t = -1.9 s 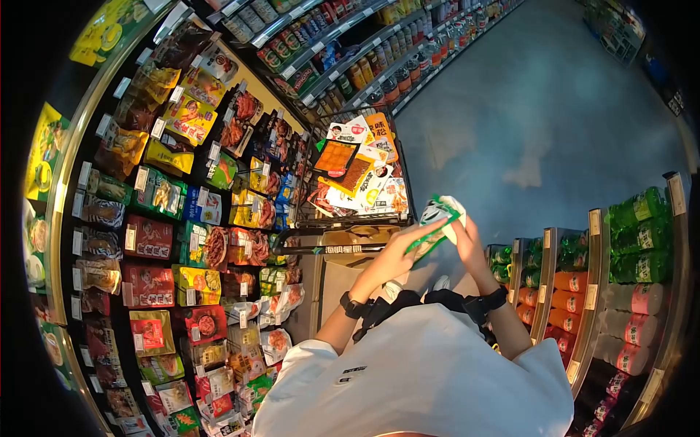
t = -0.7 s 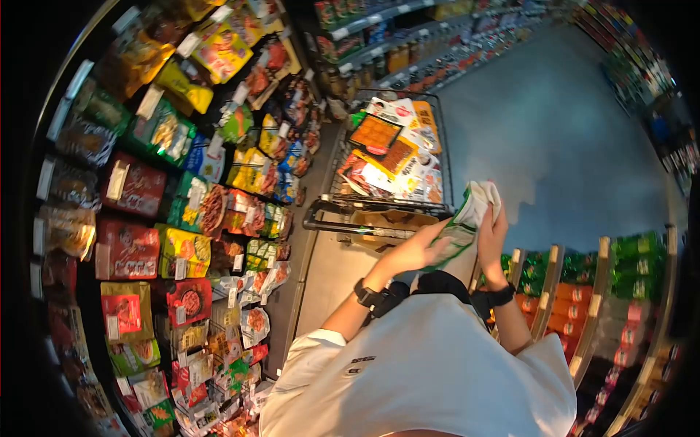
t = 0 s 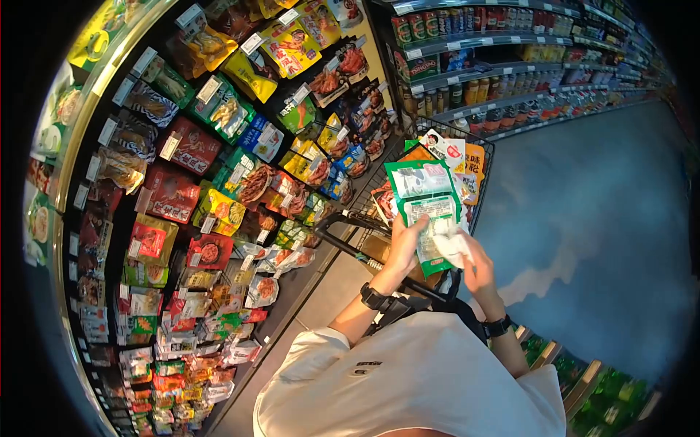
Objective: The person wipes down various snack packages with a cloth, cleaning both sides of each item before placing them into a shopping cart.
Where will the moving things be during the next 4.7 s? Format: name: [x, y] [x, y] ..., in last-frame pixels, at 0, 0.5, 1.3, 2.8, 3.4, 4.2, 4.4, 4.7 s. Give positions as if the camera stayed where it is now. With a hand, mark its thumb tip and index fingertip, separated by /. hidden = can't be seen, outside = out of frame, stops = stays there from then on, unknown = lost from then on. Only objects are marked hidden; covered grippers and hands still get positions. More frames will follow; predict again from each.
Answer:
white cloth: [452, 243] [486, 239] [494, 204] [404, 284] [406, 282] [418, 256] [418, 243] [430, 229]
green snack package: [428, 214] [436, 224] [419, 219] [490, 164] stops
black shopping cart: [421, 208] [421, 208] [421, 208] [419, 213] [416, 213] [427, 196] [429, 188] [440, 178]
left hand: [428, 216]/[426, 202] [461, 214]/[454, 203] [448, 221]/[444, 213] [322, 322]/[331, 316] [290, 312]/[299, 305] [342, 215]/[343, 224] [343, 206]/[342, 217] [332, 174]/[336, 175]
right hand: [467, 256]/[463, 236] [487, 243]/[477, 235] [498, 214]/[490, 204] [403, 293]/[415, 279] [403, 286]/[415, 283] [414, 260]/[420, 261] [416, 245]/[423, 246] [426, 229]/[433, 230]

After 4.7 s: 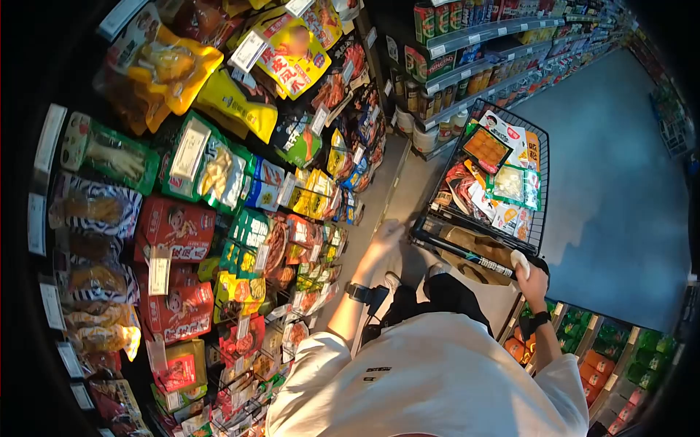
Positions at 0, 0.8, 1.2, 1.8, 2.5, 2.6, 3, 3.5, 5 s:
white cloth: [520, 263] [536, 228] [503, 207] [502, 206] [549, 161] [522, 156] [531, 164] [474, 233] [591, 301]
black and tan snack package: [329, 95] [329, 95] [331, 92] [353, 98] [479, 165] [504, 180] [506, 192] [459, 228] [578, 267]
black shopping cart: [491, 192] [506, 165] [503, 161] [511, 167] stops
left hand: [403, 228]/[402, 224] [335, 109]/[321, 115] [328, 95]/[306, 102] [344, 90]/[343, 90] [486, 146]/[485, 140] [519, 173]/[514, 142] [516, 209]/[531, 185] [452, 216]/[453, 205] [592, 279]/[562, 256]
right hand: [519, 266]/[521, 263] [536, 229]/[537, 231] [502, 213]/[505, 209] [500, 212]/[506, 210] [540, 160]/[549, 144] [516, 173]/[530, 143] [526, 187]/[529, 155] [471, 268]/[464, 235] [586, 308]/[591, 293]

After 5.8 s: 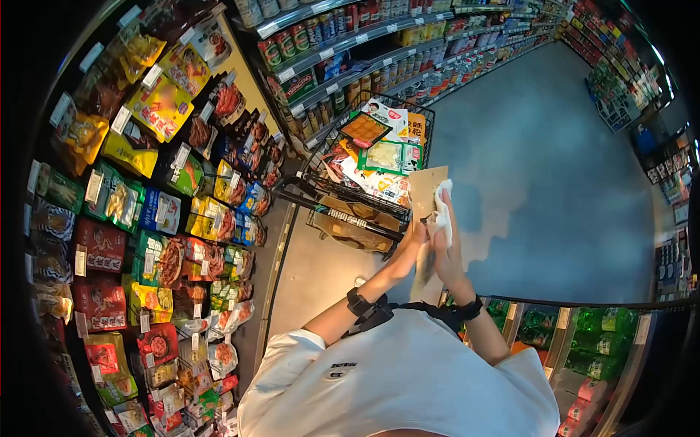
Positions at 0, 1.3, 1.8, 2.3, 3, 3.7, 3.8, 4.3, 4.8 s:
white cloth: [442, 212] [413, 167] [405, 130] [373, 235] [355, 209] [346, 298] [345, 311] [339, 372] [341, 401]
black and tan snack package: [428, 229] [370, 199] [378, 118] [366, 163] stops
black shopping cart: [366, 169] [366, 169] [366, 169] [366, 169] [367, 181] [330, 241] [331, 255] [335, 323] [335, 354]
left hand: [412, 220]/[430, 208] [393, 155]/[375, 153] [357, 231]/[342, 230] [341, 365]/[333, 356] outside outside outside outside outside
right hand: [433, 233]/[439, 198] [415, 172]/[401, 167] [404, 144]/[401, 134] [374, 243]/[366, 230] [354, 223]/[360, 209] [329, 298]/[330, 280] [330, 310]/[332, 292] [336, 380]/[341, 365] [338, 406]/[340, 394]

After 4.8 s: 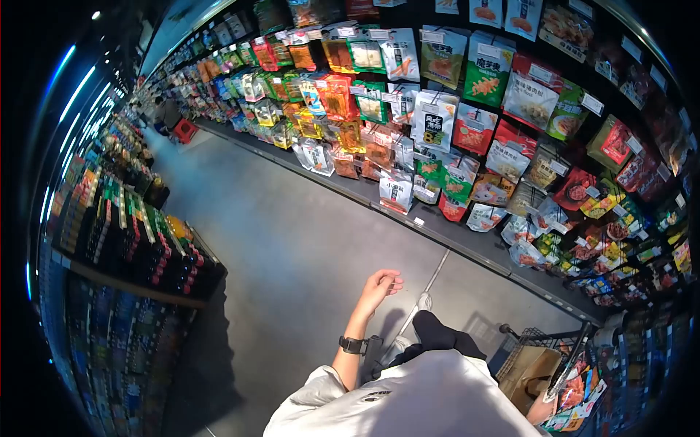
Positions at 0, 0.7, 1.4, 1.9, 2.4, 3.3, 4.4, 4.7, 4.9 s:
white cloth: [550, 394] [558, 340] [468, 231] [336, 131] [331, 88] [327, 94] [300, 110] [285, 102] [287, 114]
red spicy strip package: [338, 97] [338, 97] [338, 97] [338, 97] [338, 97] [336, 98] [301, 123] [301, 137] [297, 137]
black shopping cart: [555, 379] [556, 350] [544, 332] stops
left hand: [391, 274]/[399, 273] [374, 191]/[379, 195] [289, 160]/[295, 162] [254, 146]/[260, 146] [293, 101]/[297, 103] [309, 95]/[311, 96] [286, 110]/[295, 111] [288, 119]/[304, 104] [284, 121]/[299, 109]
right hand: [545, 391]/[557, 394] [551, 336]/[554, 349] [460, 235]/[465, 235] [330, 135]/[334, 135] [326, 89]/[326, 88] [322, 94]/[328, 94] [298, 108]/[306, 108] [281, 105]/[289, 98] [285, 112]/[296, 108]

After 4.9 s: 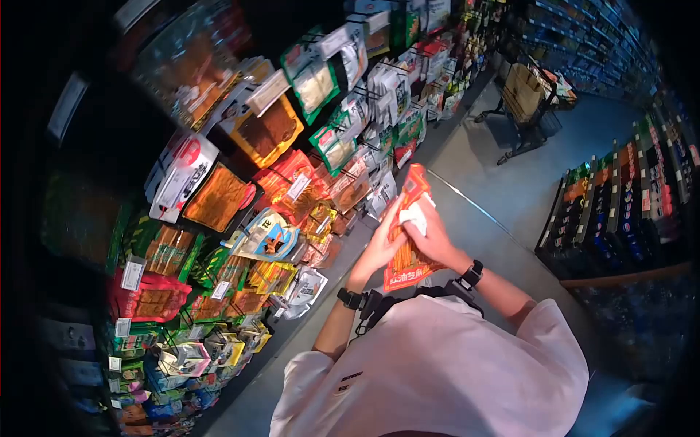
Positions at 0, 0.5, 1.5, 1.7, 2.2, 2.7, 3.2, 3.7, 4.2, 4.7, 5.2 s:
white cloth: [417, 215] [472, 186] [476, 199] [462, 203] [446, 227] [451, 240] [481, 213] [445, 248] [465, 214] [464, 195] [430, 211]
red spicy strip package: [412, 232] [446, 225] [444, 197] [447, 192] [429, 184] [422, 201] [423, 190] [439, 200] [452, 192] [454, 229] [418, 248]
left hand: [408, 236]/[404, 198] [450, 235]/[456, 217] [455, 194]/[455, 191] [432, 182]/[449, 181] [402, 181]/[425, 175] [389, 196]/[406, 188] [396, 180]/[420, 177] [445, 194]/[437, 187] [444, 192]/[447, 180] [455, 227]/[453, 198] [415, 247]/[422, 231]
right hand: [407, 223]/[409, 197] [466, 197]/[466, 175] [467, 213]/[477, 183] [451, 228]/[453, 197] [444, 250]/[440, 224] [454, 261]/[443, 239] [471, 220]/[469, 211] [454, 252]/[450, 237] [459, 231]/[465, 206] [462, 214]/[462, 188] [430, 225]/[422, 206]

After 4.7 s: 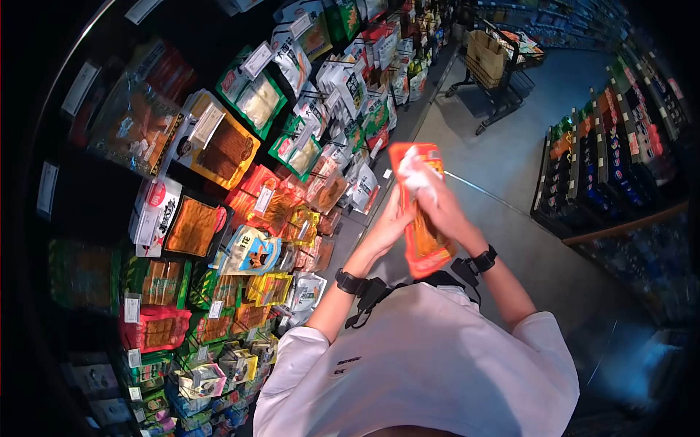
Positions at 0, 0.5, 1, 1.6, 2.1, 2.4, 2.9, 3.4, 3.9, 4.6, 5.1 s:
white cloth: [417, 175] [384, 197] [401, 223] [523, 202] [570, 199] [573, 183] [576, 114] [572, 109] [582, 93] [570, 47] [555, 41]
red spicy strip package: [422, 210] [385, 237] [402, 219] [490, 186] [550, 163] [567, 147] [546, 97] [561, 96] [577, 83] [555, 44] [540, 38]
left hand: [416, 208]/[410, 179] [383, 235]/[386, 218] [393, 228]/[393, 223] [486, 177]/[481, 164] [544, 156]/[541, 147] [555, 143]/[543, 147] [546, 95]/[547, 97] [556, 76]/[560, 89] [579, 76]/[577, 76] [556, 45]/[555, 45] [539, 29]/[536, 28]
right hand: [417, 195]/[414, 168] [386, 211]/[376, 193] [400, 238]/[400, 209] [521, 200]/[512, 197] [570, 196]/[562, 189] [572, 191]/[575, 180] [571, 118]/[580, 109] [571, 104]/[566, 105] [581, 89]/[579, 89] [569, 45]/[568, 46] [550, 38]/[551, 40]

